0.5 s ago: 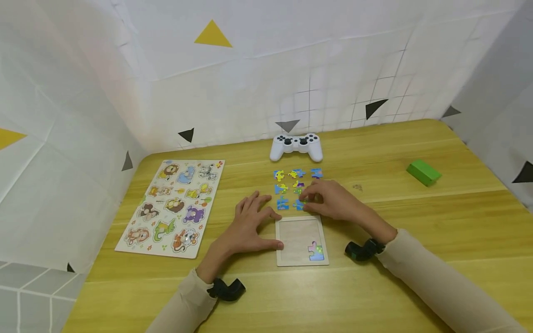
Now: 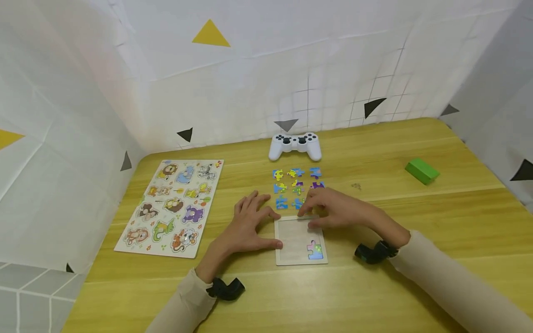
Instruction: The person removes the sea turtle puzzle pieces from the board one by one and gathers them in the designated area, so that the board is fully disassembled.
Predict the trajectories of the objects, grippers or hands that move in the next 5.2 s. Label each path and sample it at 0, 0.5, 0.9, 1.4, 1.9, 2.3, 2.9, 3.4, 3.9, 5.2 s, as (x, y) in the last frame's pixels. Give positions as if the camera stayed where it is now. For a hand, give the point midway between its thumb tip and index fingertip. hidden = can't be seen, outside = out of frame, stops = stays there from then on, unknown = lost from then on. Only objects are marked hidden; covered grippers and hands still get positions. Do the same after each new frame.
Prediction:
right hand: (309, 223) (319, 249) (319, 255) (320, 254) (319, 256) (318, 256) (318, 257) (318, 257) (316, 259) (313, 255)

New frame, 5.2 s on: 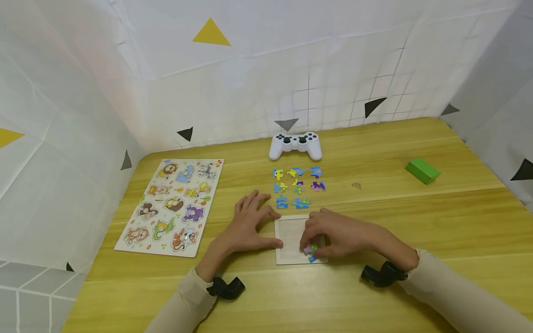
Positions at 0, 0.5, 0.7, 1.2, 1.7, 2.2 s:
pink, green and blue corner jigsaw piece: (311, 253) (317, 228) (325, 209) (325, 206) stops
right hand: (313, 255) (320, 226) (326, 209) stops

